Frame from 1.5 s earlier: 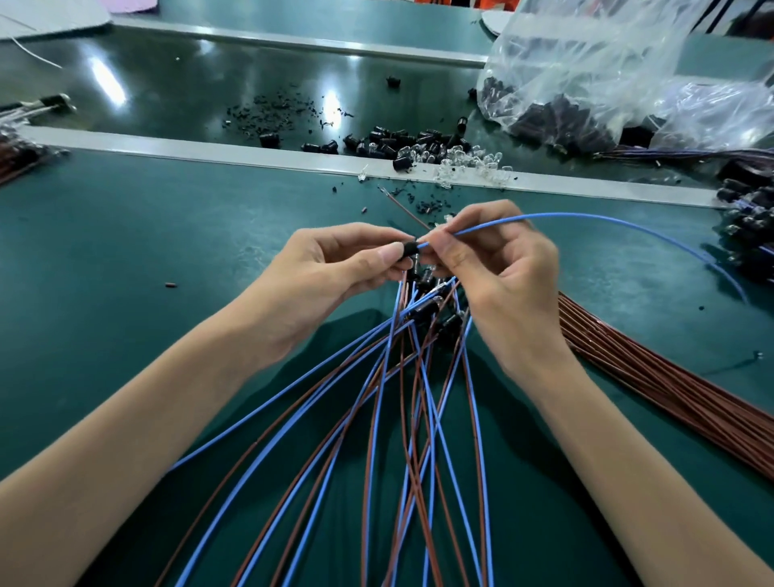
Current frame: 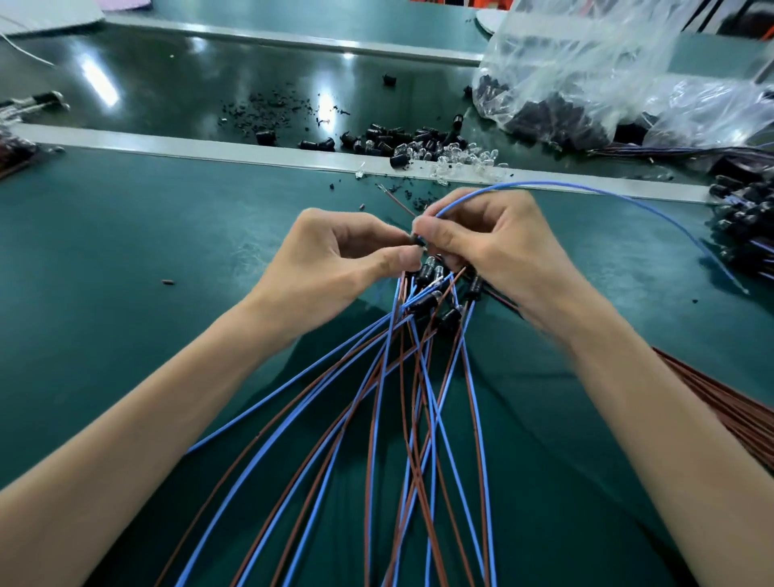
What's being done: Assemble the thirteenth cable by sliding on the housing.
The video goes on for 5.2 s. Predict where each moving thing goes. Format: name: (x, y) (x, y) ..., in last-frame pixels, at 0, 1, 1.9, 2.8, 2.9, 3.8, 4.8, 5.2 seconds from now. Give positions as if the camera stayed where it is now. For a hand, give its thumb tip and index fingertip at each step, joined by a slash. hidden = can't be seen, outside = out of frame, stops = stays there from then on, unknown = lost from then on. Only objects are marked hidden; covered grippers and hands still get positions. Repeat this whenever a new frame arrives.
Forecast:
black plastic housing: (417, 242) (427, 261) (402, 240) (424, 268) (437, 299) (391, 230) (415, 263) (413, 262)
blue wire: (599, 191) (400, 302) (336, 362) (358, 391) (356, 415) (334, 370) (317, 403) (308, 402)
brown wire: hidden hidden hidden (554, 290) (473, 216) (476, 200) (599, 185) (600, 193)
left hand: (421, 255)/(421, 248) (431, 271)/(436, 276) (404, 238)/(408, 244) (433, 272)/(446, 274) (444, 290)/(463, 293) (390, 238)/(401, 240) (426, 268)/(438, 257) (411, 263)/(439, 266)
right hand: (415, 216)/(420, 229) (437, 213)/(426, 241) (489, 251)/(509, 257) (503, 182)/(504, 180) (461, 183)/(467, 168) (458, 202)/(467, 199) (436, 227)/(450, 211) (437, 227)/(453, 222)

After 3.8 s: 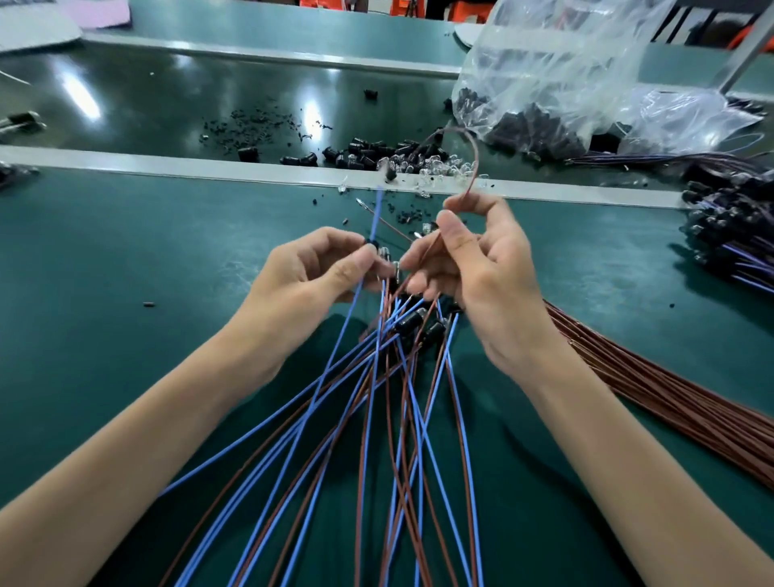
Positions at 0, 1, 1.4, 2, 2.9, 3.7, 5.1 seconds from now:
black plastic housing: (370, 247) (396, 279) (393, 278) (389, 281) (397, 279) hidden (367, 265)
blue wire: (317, 390) (299, 424) (291, 424) (289, 418) (293, 418) (290, 419) (246, 422)
brown wire: (453, 215) (571, 198) (572, 207) (590, 237) (596, 253) (579, 273) (416, 252)
left hand: (369, 255)/(381, 256) (406, 284)/(418, 272) (391, 278)/(419, 281) (388, 272)/(419, 282) (400, 292)/(405, 283) (403, 288)/(410, 287) (377, 270)/(380, 257)
right hand: (435, 217)/(444, 214) (415, 242)/(429, 226) (417, 242)/(432, 237) (414, 238)/(435, 233) (400, 254)/(428, 242) (386, 268)/(405, 265) (447, 212)/(437, 239)

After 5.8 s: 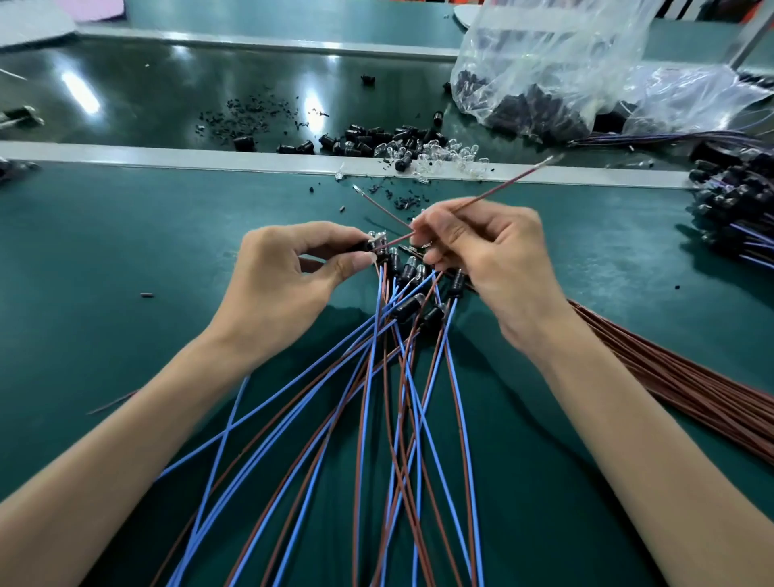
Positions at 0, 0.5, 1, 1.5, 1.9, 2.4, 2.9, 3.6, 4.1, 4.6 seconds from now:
black plastic housing: (360, 249) (359, 255) (365, 261) (353, 260) (328, 275) (337, 281) (341, 286) (333, 285) (331, 286) (336, 290)
blue wire: (236, 409) (225, 414) (214, 434) (222, 415) (186, 467) (174, 487) (212, 442) (189, 456) (193, 443) (191, 450)
brown wire: (393, 242) (198, 325) (168, 322) (166, 330) (155, 340) (167, 334) stops
small clear bulb: hidden hidden hidden hidden hidden (421, 162) (397, 275) (397, 263) (394, 272) (396, 282)
left hand: (378, 256)/(381, 234) (375, 260)/(377, 237) (380, 268)/(380, 245) (364, 266)/(365, 254) (371, 255)/(365, 270) (380, 266)/(379, 274) (397, 282)/(394, 279) (395, 274)/(392, 283) (394, 280)/(390, 289) (398, 290)/(392, 299)
right hand: (424, 216)/(412, 222) (406, 234)/(408, 247) (387, 252)/(389, 235) (414, 238)/(409, 242) (428, 161)/(418, 159) (419, 160)/(425, 154) (398, 281)/(397, 277) (398, 269)/(397, 250) (395, 282)/(394, 255) (395, 295)/(388, 266)

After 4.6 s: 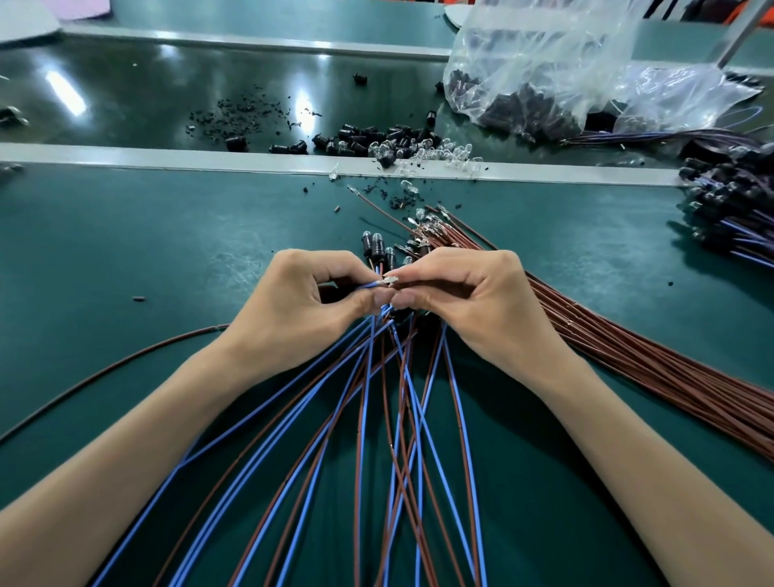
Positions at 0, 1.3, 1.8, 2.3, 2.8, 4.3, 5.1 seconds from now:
black plastic housing: (333, 292) hidden hidden (345, 304) (339, 312) (366, 285) (403, 307)
blue wire: (187, 458) (185, 467) (198, 456) (222, 430) (245, 405) (219, 398) (203, 414)
brown wire: (163, 343) (166, 337) (162, 339) (164, 343) (160, 348) (143, 300) (55, 423)
small clear bulb: (393, 282) (394, 258) (393, 258) (407, 263) (404, 270) (422, 266) hidden
left hand: (396, 291)/(389, 300) (393, 267)/(395, 260) (386, 252)/(393, 254) (390, 261)/(400, 279) (395, 274)/(391, 289) (356, 291)/(358, 319) (393, 299)/(386, 343)
right hand: (392, 296)/(385, 267) (401, 273)/(396, 254) (397, 272)/(398, 253) (403, 268)/(409, 224) (401, 273)/(402, 238) (420, 271)/(416, 251) (377, 331)/(365, 286)

